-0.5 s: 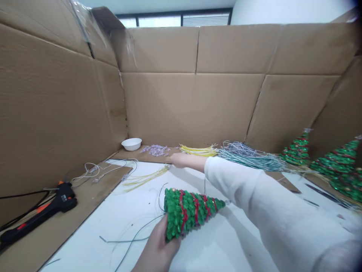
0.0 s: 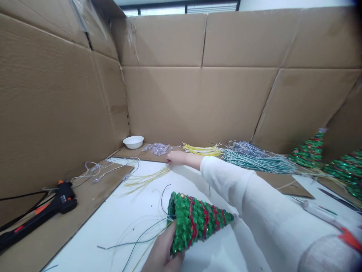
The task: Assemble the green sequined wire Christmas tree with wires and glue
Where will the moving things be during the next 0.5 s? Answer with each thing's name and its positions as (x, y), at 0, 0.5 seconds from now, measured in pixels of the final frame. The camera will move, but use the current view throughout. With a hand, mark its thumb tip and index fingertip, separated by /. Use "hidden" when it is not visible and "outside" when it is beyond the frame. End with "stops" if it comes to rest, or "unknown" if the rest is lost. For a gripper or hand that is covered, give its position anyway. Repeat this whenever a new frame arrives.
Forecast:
right hand: (168, 163)/(169, 163) (172, 131)/(171, 132)

